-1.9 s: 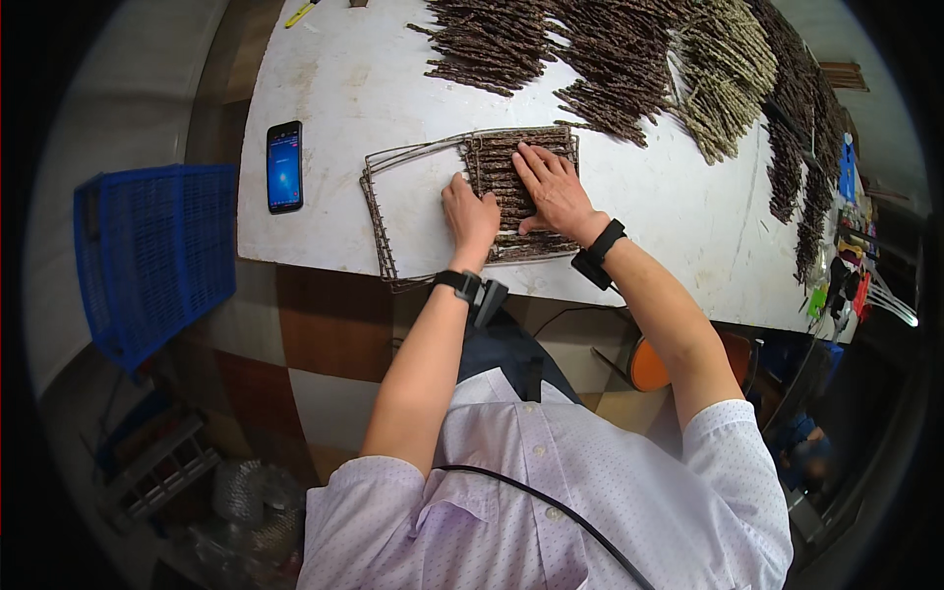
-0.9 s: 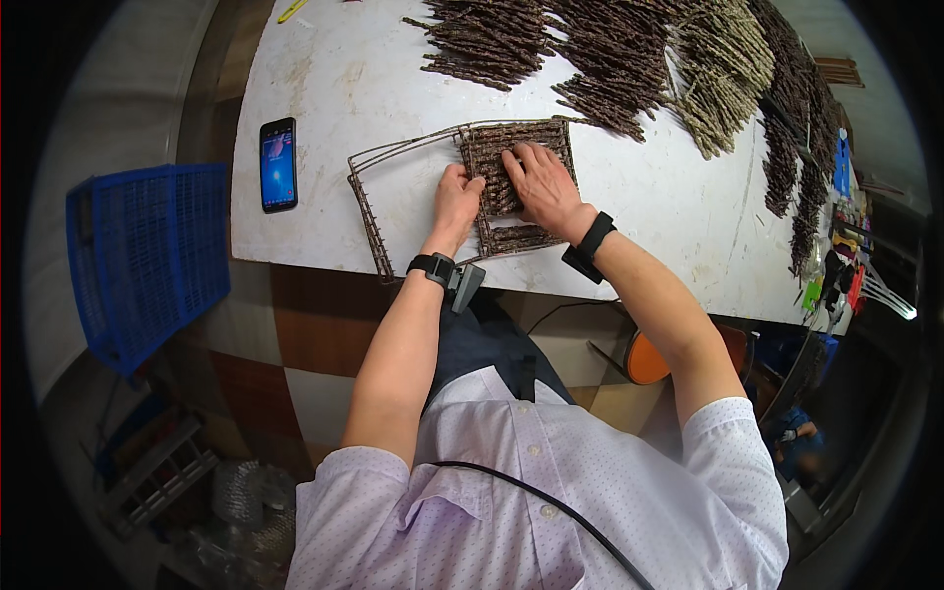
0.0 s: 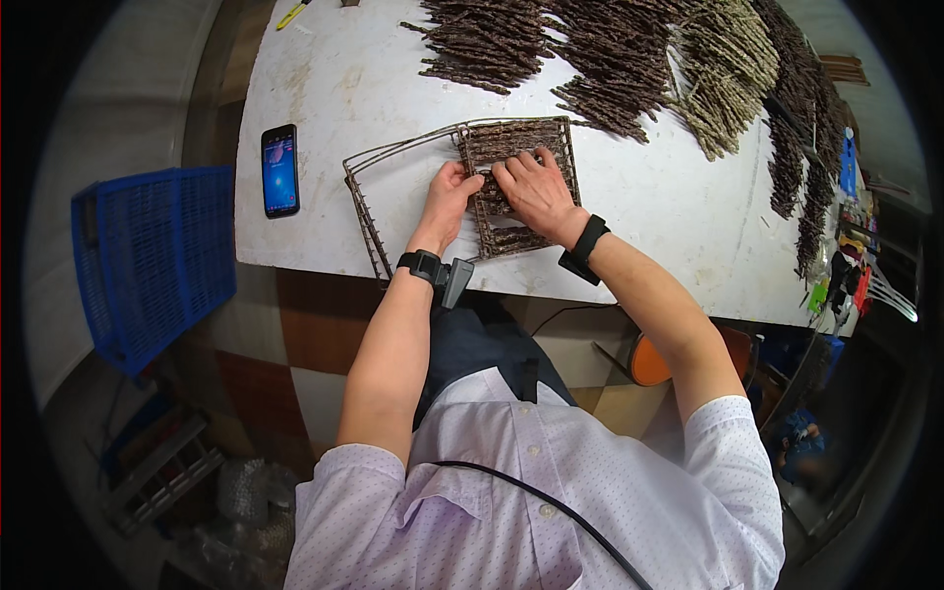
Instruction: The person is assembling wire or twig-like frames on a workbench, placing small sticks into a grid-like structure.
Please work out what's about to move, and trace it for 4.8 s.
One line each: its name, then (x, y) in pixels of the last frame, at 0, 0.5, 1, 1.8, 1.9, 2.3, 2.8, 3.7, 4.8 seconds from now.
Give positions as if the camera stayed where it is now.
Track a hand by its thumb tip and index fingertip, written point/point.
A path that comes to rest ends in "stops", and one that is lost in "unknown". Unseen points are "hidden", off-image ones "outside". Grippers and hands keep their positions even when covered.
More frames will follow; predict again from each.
large bundle of brown sticks: (519, 186) (519, 184) (518, 180) (516, 165) (513, 166) (592, 117) (603, 139) hidden hidden
left hand: (482, 176)/(476, 168) (475, 173)/(470, 167) (471, 174)/(468, 168) (475, 169)/(468, 160) (470, 164)/(462, 156) (456, 167)/(442, 156) (460, 167)/(444, 157) (471, 179)/(448, 165) (467, 181)/(447, 168)
right hand: (515, 189)/(502, 167) (509, 181)/(503, 170) (513, 179)/(506, 169) (511, 163)/(506, 154) (515, 169)/(505, 150) (573, 119)/(584, 103) (600, 131)/(600, 117) outside (505, 177)/(492, 151)

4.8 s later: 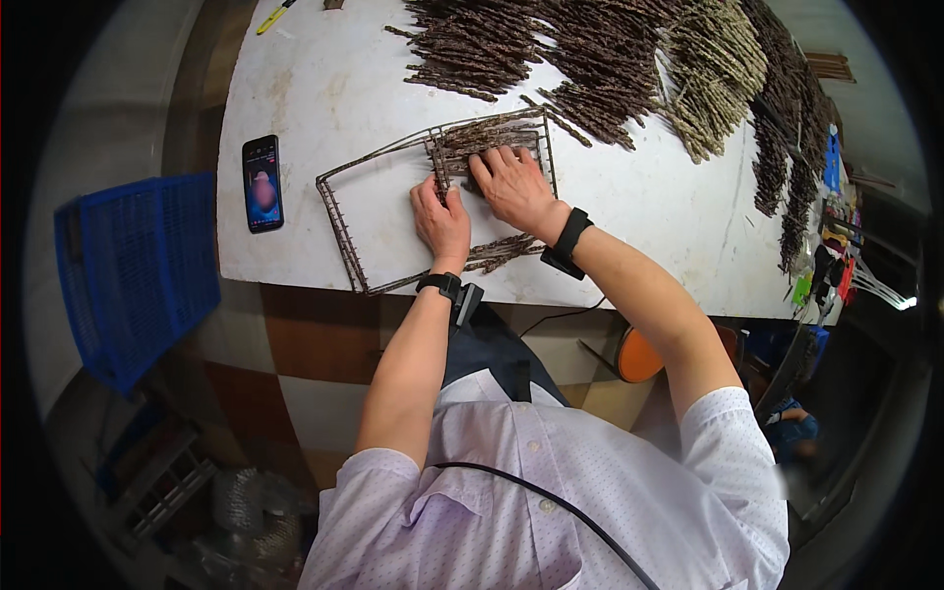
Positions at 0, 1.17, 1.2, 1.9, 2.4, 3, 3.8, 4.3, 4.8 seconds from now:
rectangular wire rack: (441, 201) hidden hidden (448, 197) (443, 192) (442, 192) (429, 200) (422, 203) (416, 189)
small bunch of brown sticks: (499, 178) (505, 172) (507, 173) (482, 178) (533, 146) (659, 176) (510, 36) hidden hidden
few brown twisted sticks: (501, 252) (501, 252) (501, 252) (501, 252) (501, 252) (501, 252) (501, 252) (501, 252) (477, 238)
right hand: (493, 187)/(480, 160) (498, 174)/(505, 167) (500, 174)/(508, 166) (484, 184)/(492, 172) (523, 151)/(524, 142) (667, 153)/(679, 160) (501, 52)/(515, 32) (479, 201)/(475, 180) (500, 226)/(498, 221)

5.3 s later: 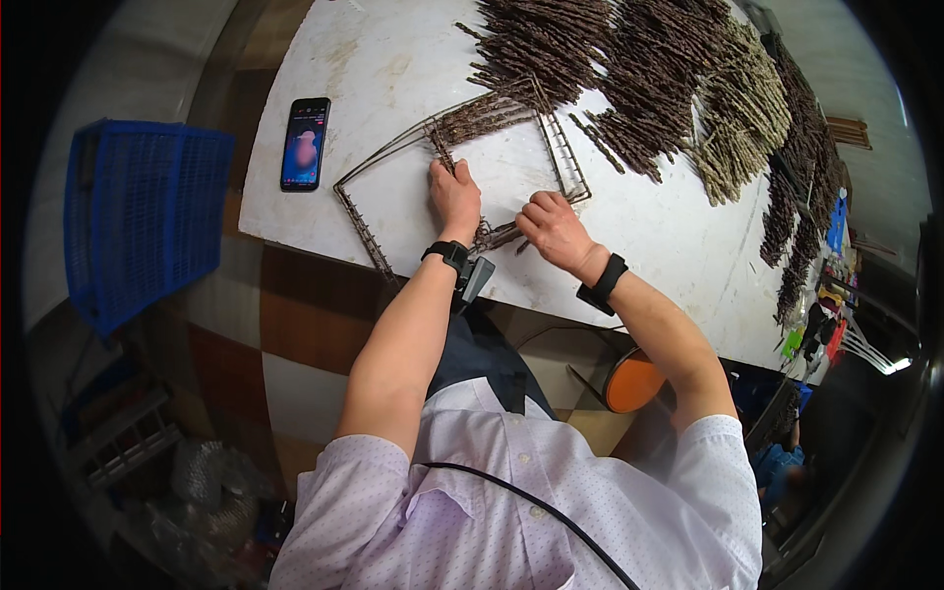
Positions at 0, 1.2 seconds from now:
few brown twisted sticks: (513, 235) (562, 233)
right hand: (528, 228)/(528, 224) (540, 245)/(533, 239)

